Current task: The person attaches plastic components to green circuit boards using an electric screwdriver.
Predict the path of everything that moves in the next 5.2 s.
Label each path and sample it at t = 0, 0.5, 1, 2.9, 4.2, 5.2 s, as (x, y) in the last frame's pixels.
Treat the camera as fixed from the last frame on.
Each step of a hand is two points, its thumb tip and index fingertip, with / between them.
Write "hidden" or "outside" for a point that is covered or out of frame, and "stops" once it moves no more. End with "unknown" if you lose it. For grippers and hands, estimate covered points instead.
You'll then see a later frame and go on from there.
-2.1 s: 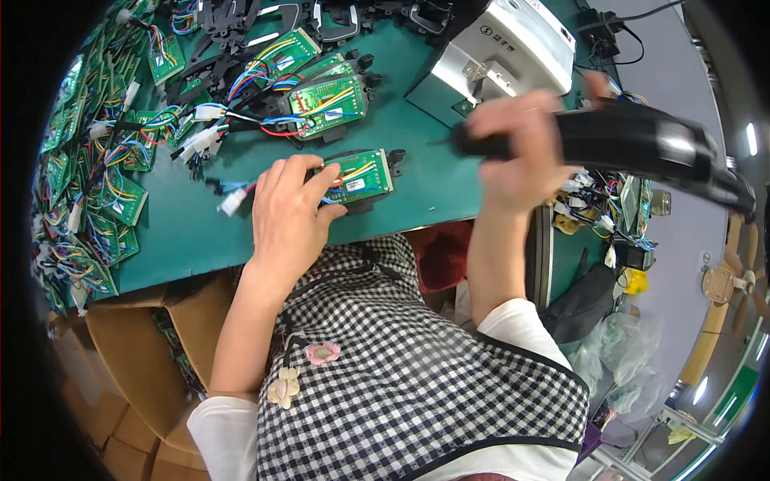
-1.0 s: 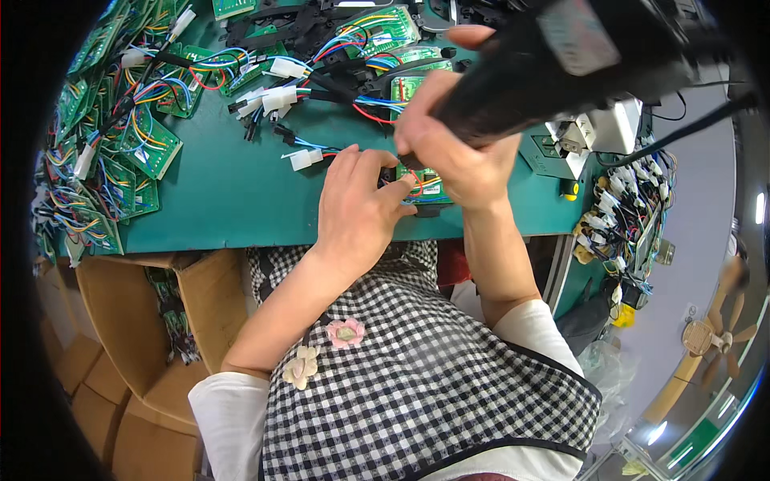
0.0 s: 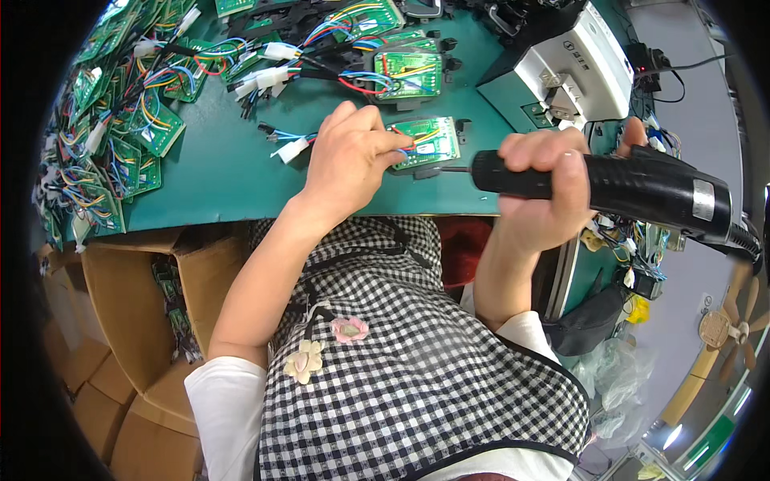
black electric screwdriver: (608, 185) (570, 128) (622, 193) (572, 147) (572, 146) (535, 113)
green circuit board on black bracket: (423, 142) (422, 137) (430, 149) (365, 63) (409, 125) (137, 286)
stack of circuit boards on black brackets: (408, 72) (408, 72) (408, 72) (380, 76) (412, 122) (136, 284)
left hand: (394, 156)/(407, 141) (403, 166)/(414, 153) (397, 169)/(416, 157) (359, 81)/(335, 37) (393, 154)/(385, 70) (151, 293)/(141, 280)
right hand: (569, 155)/(630, 120) (458, 124)/(530, 66) (578, 187)/(645, 127) (545, 132)/(560, 105) (543, 132)/(556, 104) (517, 94)/(529, 68)

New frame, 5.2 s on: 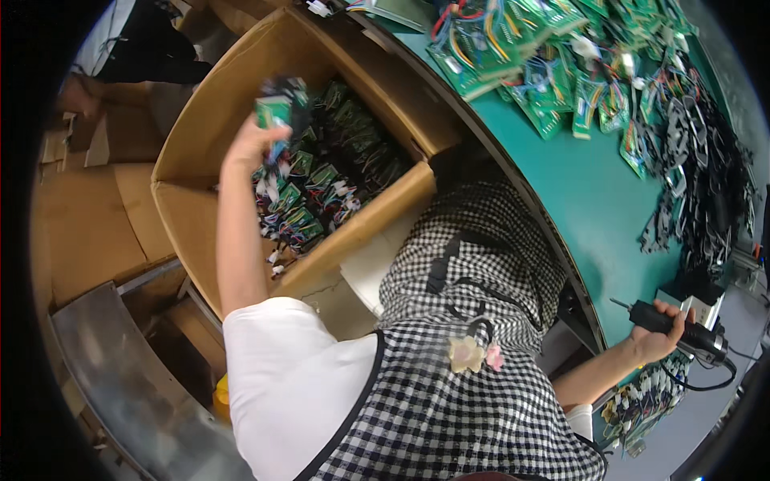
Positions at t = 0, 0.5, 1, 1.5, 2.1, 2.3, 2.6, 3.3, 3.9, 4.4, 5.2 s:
black electric screwdriver: (676, 329) (682, 325) (688, 240) (685, 201) (654, 179) (670, 172) (685, 176) (672, 224) (671, 283) (699, 382) (691, 356)
stack of circuit boards on black brackets: (283, 108) (359, 163) hidden hidden hidden hidden hidden hidden hidden hidden hidden
green circuit board with wires: (659, 172) (659, 172) (659, 172) (659, 172) (643, 180) (657, 183) (693, 137) (690, 134) (683, 223) (634, 291) (624, 288)
black plastic bracket: hidden hidden (665, 236) (665, 236) (642, 225) (651, 230) (655, 222) (622, 215) (606, 268) (606, 268) (608, 287)
left hand: (288, 134)/(284, 110) (364, 173)/(354, 140) (345, 139)/(342, 125) (578, 126)/(606, 99) (609, 180)/(635, 154) (623, 185)/(652, 155) (663, 162)/(685, 111) (667, 156)/(666, 84) (641, 238)/(676, 208) (605, 288)/(639, 270) (601, 286)/(630, 272)
right hand: (681, 317)/(690, 307) (683, 309)/(693, 299) (667, 262)/(687, 250) (666, 238)/(682, 220) (658, 221)/(662, 210) (668, 223)/(676, 209) (678, 224)/(686, 208) (660, 269)/(682, 250) (651, 307)/(674, 290) (702, 359)/(716, 366) (691, 329)/(705, 330)

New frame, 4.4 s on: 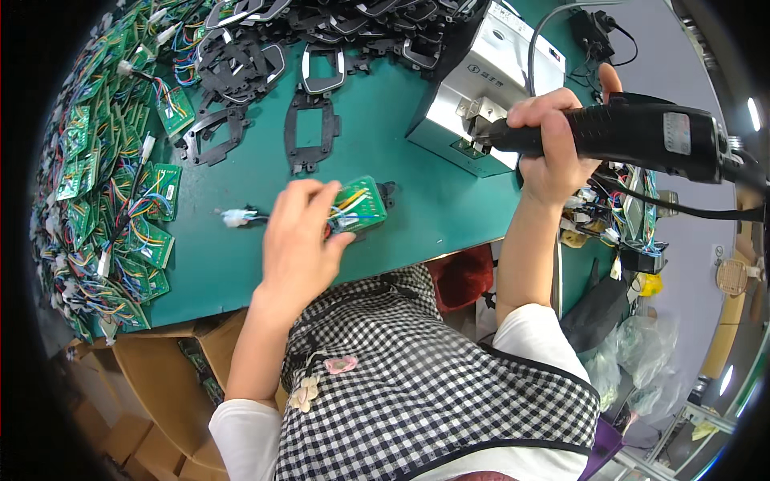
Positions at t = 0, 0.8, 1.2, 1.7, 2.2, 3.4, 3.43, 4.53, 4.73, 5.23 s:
black electric screwdriver: (608, 135) (515, 146) (500, 134) (606, 110) (510, 175) (572, 148) (557, 154) (480, 184) (491, 168) (392, 80)
left hand: (336, 241)/(332, 188) (341, 237)/(343, 191) (347, 242)/(347, 194) (341, 236)/(342, 191) (348, 236)/(348, 193) (335, 235)/(330, 205) (338, 234)/(333, 204) (345, 230)/(336, 221) (344, 233)/(324, 208) (350, 242)/(332, 223)
right hand: (552, 116)/(611, 73) (438, 141)/(506, 81) (386, 169)/(415, 106) (549, 84)/(604, 57) (422, 183)/(490, 107) (520, 117)/(574, 74) (512, 131)/(568, 82) (472, 173)/(497, 85) (456, 159)/(508, 76) (298, 173)/(321, 79)

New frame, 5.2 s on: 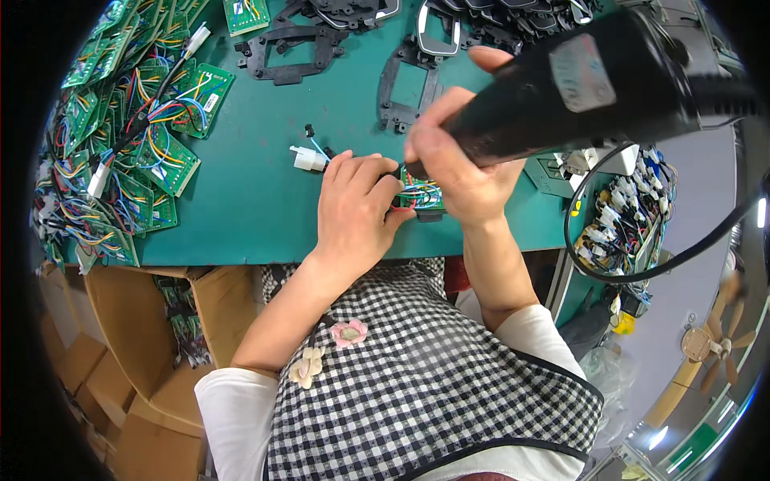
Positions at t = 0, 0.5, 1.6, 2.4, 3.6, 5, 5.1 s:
black electric screwdriver: (559, 99) (578, 118) (669, 184) (571, 183) (382, 121) (580, 203) (584, 184)
green circuit board with wires: (423, 190) (427, 187) (437, 174) (423, 168) (344, 84) (394, 85) (394, 85)
black plastic bracket: (426, 198) (428, 195) (441, 180) (423, 177) (349, 89) (398, 90) (398, 90)
left hand: (401, 213)/(395, 190) (399, 209)/(394, 188) (391, 183)/(403, 159) (407, 171)/(411, 163) (311, 85)/(309, 81) (263, 39)/(218, 40) (257, 74)/(197, 87)
right hand: (418, 135)/(477, 51) (448, 133)/(505, 44) (641, 148)/(681, 142) (483, 171)/(550, 105) (416, 173)/(420, 118) (531, 188)/(578, 151) (539, 184)/(586, 137)

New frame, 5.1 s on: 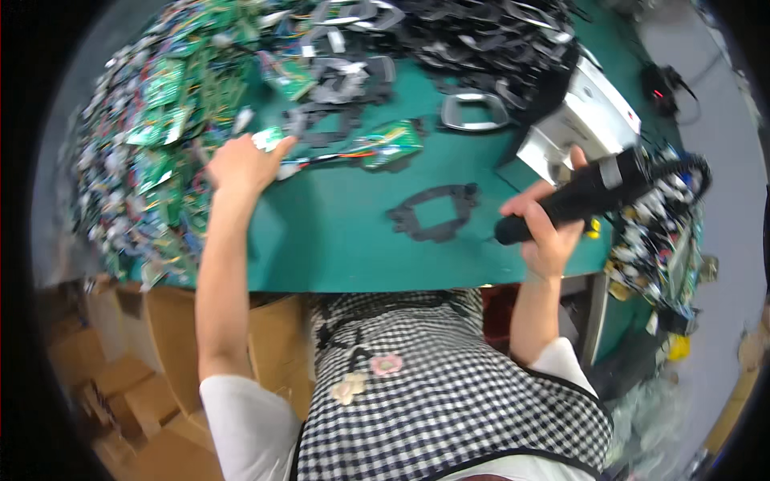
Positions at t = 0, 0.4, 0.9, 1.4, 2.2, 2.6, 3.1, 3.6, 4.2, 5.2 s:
black electric screwdriver: (575, 197) (664, 210) (647, 174) (576, 160) (658, 173) (603, 217) (580, 202) (648, 174) (526, 126) (602, 219)
black plastic bracket: (434, 212) (434, 212) (434, 212) (445, 210) (460, 218) (454, 215) (454, 218) (453, 217) (456, 228) (456, 207)
green circuit board with wires: hidden (181, 125) (427, 199) (440, 212) (452, 215) (450, 212) (450, 215) (448, 212) (456, 222) (452, 203)
left hand: (293, 144)/(247, 154) (211, 131)/(183, 122) (417, 226)/(407, 183) (430, 239)/(424, 194) (432, 240)/(443, 191) (429, 239)/(434, 199) (427, 243)/(436, 201) (422, 232)/(429, 196) (435, 245)/(439, 220) (436, 224)/(435, 163)
right hand: (525, 206)/(572, 151) (628, 177)/(684, 163) (618, 155)/(652, 121) (505, 152)/(566, 104) (619, 149)/(661, 123) (553, 205)/(607, 155) (485, 224)/(503, 165) (599, 150)/(645, 119) (438, 158)/(483, 90) (563, 203)/(616, 149)

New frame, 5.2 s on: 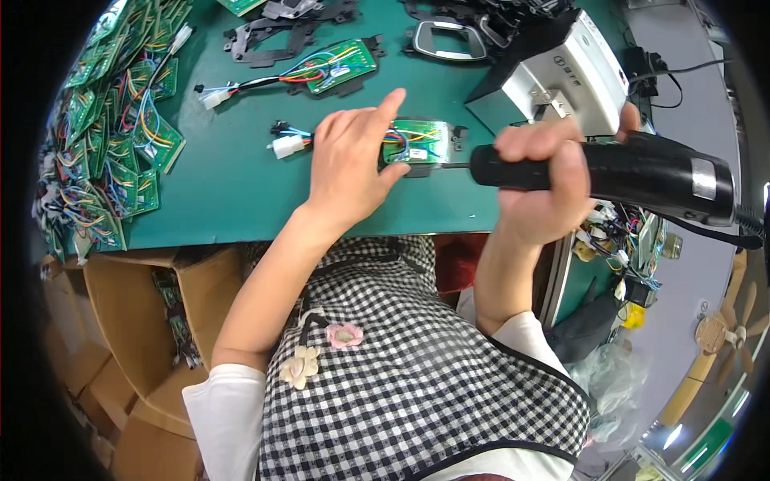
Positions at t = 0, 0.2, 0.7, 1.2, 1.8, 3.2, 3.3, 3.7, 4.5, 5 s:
black electric screwdriver: (605, 172) (563, 141) (575, 137) (592, 182) (583, 228) (600, 69) outside outside (391, 88) (425, 74)
black plastic bracket: (421, 147) (410, 147) (415, 152) (417, 151) (419, 152) (340, 77) (330, 67) (338, 69) stops
green circuit board with wires: (416, 142) (409, 140) (415, 146) (413, 145) (415, 146) (334, 72) (323, 63) (330, 67) stops
black plastic bracket: hidden hidden hidden hidden hidden hidden hidden hidden (394, 137) (410, 147)
left hand: (393, 167)/(401, 93) (402, 170)/(408, 96) (411, 181)/(410, 111) (384, 168)/(384, 159) (371, 179)/(385, 192) (332, 118)/(313, 55) (314, 96)/(301, 45) outside outside unknown
right hand: (572, 144)/(619, 104) (475, 124)/(552, 69) (509, 123)/(567, 62) (579, 167)/(613, 111) (596, 230)/(637, 157) (504, 59)/(584, 17) (438, 58)/outside (452, 49)/(478, 5) (418, 135)/(422, 78) (441, 135)/(439, 78)

